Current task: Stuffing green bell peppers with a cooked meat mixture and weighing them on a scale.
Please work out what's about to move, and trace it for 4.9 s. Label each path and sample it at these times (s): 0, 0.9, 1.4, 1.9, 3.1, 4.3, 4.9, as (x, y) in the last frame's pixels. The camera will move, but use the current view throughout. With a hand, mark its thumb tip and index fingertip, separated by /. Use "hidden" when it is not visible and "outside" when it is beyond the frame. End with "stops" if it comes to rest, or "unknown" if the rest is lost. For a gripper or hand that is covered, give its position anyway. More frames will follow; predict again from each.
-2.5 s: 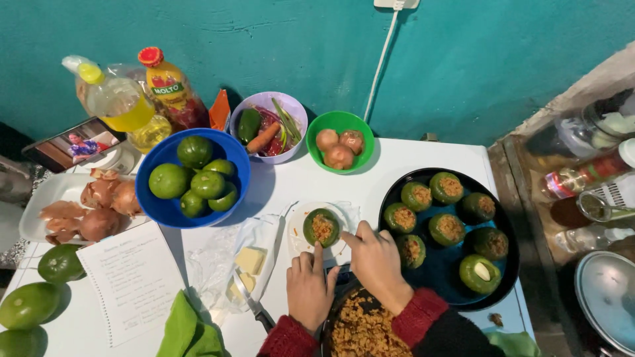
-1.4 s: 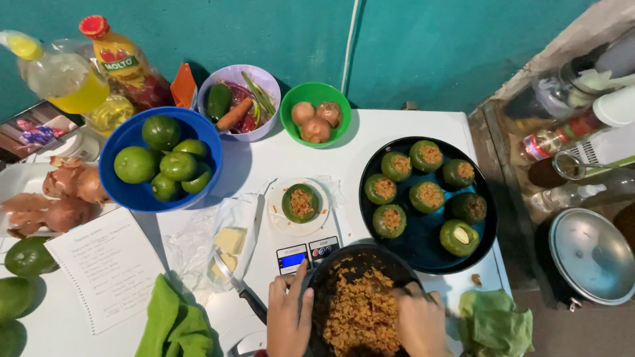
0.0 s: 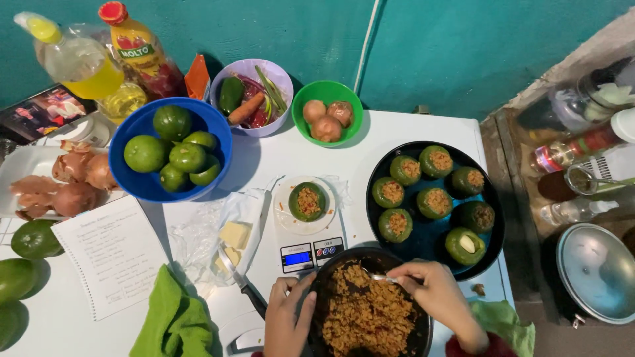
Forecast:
metal spoon: (389, 280) (334, 201) (334, 205) (332, 211) (329, 206) stops
left hand: (313, 294)/(310, 274) (320, 206)/(315, 186) (315, 205)/(309, 191) (312, 213)/(306, 196) (311, 217)/(300, 199) (318, 236)/(307, 211) (318, 237)/(307, 213)
right hand: (397, 279)/(391, 274) (343, 206)/(335, 200) (349, 216)/(340, 204) (341, 227)/(335, 210) (339, 218)/(330, 203) (340, 225)/(333, 204) (346, 220)/(336, 207)

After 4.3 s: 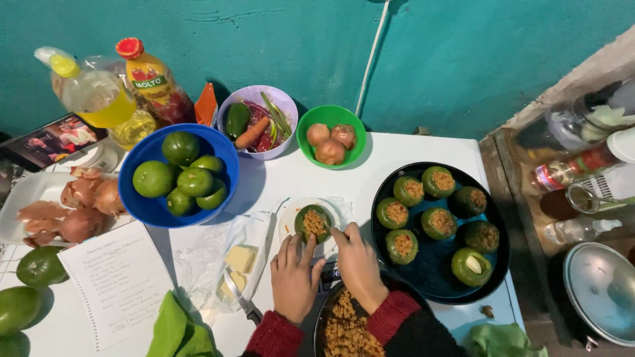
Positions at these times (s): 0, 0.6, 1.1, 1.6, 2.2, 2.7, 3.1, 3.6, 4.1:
metal spoon: (332, 230) (335, 229) (336, 232) (335, 232) (335, 228) (337, 237) (336, 242) (342, 237) (344, 236)
left hand: (322, 260)/(310, 235) (322, 262)/(311, 237) (326, 248)/(317, 221) (327, 244)/(313, 224) (319, 258)/(312, 238) (322, 262)/(313, 239) stops
right hand: (344, 248)/(336, 227) (350, 244)/(340, 230) (348, 239)/(339, 230) (354, 243)/(343, 231) (354, 241)/(339, 227) (359, 261)/(345, 242) (355, 265)/(342, 244) (359, 255)/(342, 236) (365, 248)/(347, 239)

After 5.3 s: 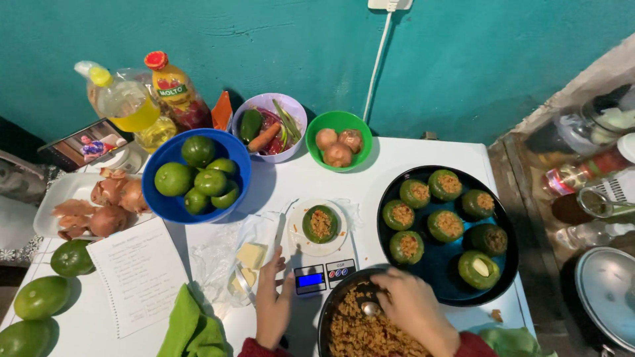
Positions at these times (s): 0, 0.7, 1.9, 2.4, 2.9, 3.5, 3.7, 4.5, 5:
metal spoon: (381, 311) (395, 321) stops
round green stuffed pepper: (320, 224) (320, 224) (444, 270) stops
round green pepper with cheese inside: (478, 270) (478, 270) (483, 274) (480, 272) (506, 262) (316, 229) (318, 223) stops
left hand: (294, 274)/(282, 248) (305, 246)/(296, 221) (284, 283)/(275, 257) (288, 290)/(283, 271) (292, 286)/(294, 273) (280, 284)/(282, 270) (279, 285)/(281, 271) (272, 289)/(274, 274) (300, 299)/(297, 278)
right hand: (381, 298)/(375, 281) (320, 246)/(313, 208) (478, 270)/(488, 251) (480, 261)/(493, 262) (512, 255)/(505, 252) (312, 222)/(324, 213) (318, 214)/(330, 208) (351, 278)/(366, 263) (378, 284)/(393, 291)

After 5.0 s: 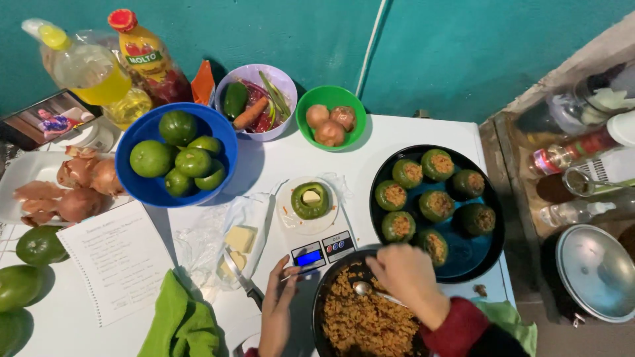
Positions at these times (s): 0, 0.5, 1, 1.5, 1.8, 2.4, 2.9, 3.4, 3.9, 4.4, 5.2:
metal spoon: (382, 296) (379, 298) (375, 300) (372, 296) (387, 291) (382, 287) (386, 278) (378, 247) (343, 197) (335, 194) (324, 185)
left hand: (291, 279)/(287, 259) (329, 283)/(315, 254) (328, 280)/(312, 252) (314, 281)/(302, 253) (314, 282)/(299, 254) (302, 280)/(287, 253) (301, 242)/(285, 214) (326, 221)/(299, 167) (324, 222)/(295, 166) stops
right hand: (370, 264)/(384, 270) (430, 320)/(431, 327) (391, 318)/(377, 301) (378, 305)/(373, 297) (397, 298)/(393, 292) (394, 293)/(388, 285) (398, 283)/(392, 276) (389, 249)/(383, 242) (351, 197)/(348, 193) (339, 187)/(338, 192) (328, 178)/(332, 177)

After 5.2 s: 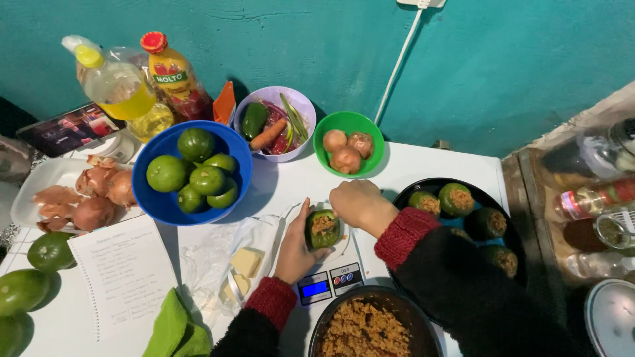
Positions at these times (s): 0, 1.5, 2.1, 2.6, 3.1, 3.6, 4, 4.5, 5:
metal spoon: (334, 216) (343, 231) (343, 236) (344, 236) (345, 242) (381, 285) (380, 307) (378, 335) (386, 333)
right hand: (340, 213)/(344, 211) (350, 235)/(347, 231) (354, 242)/(348, 236) (351, 237)/(354, 238) (357, 251)/(356, 255) (391, 294)/(390, 289) (399, 334)/(388, 318) (374, 340)/(363, 339) (382, 333)/(376, 330)

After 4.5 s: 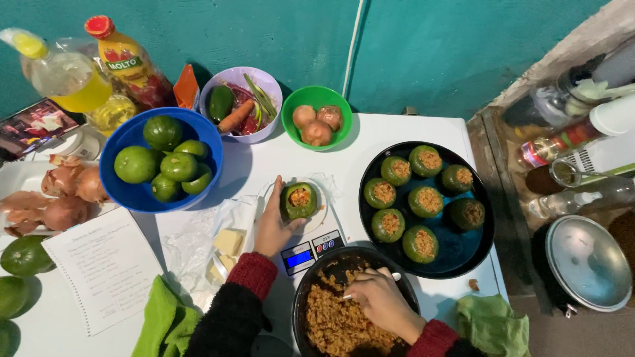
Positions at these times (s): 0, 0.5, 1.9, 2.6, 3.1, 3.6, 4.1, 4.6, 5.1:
metal spoon: (363, 291) (369, 288) (324, 194) (323, 194) (355, 233) (356, 255) (357, 275) (358, 294) (368, 270)
right hand: (359, 296)/(349, 296) (366, 288)/(361, 286) (330, 204)/(319, 192) (337, 204)/(323, 196) (367, 238)/(357, 232) (362, 289)/(355, 275) (363, 292)/(351, 279) (354, 296)/(346, 296) (368, 268)/(364, 267)

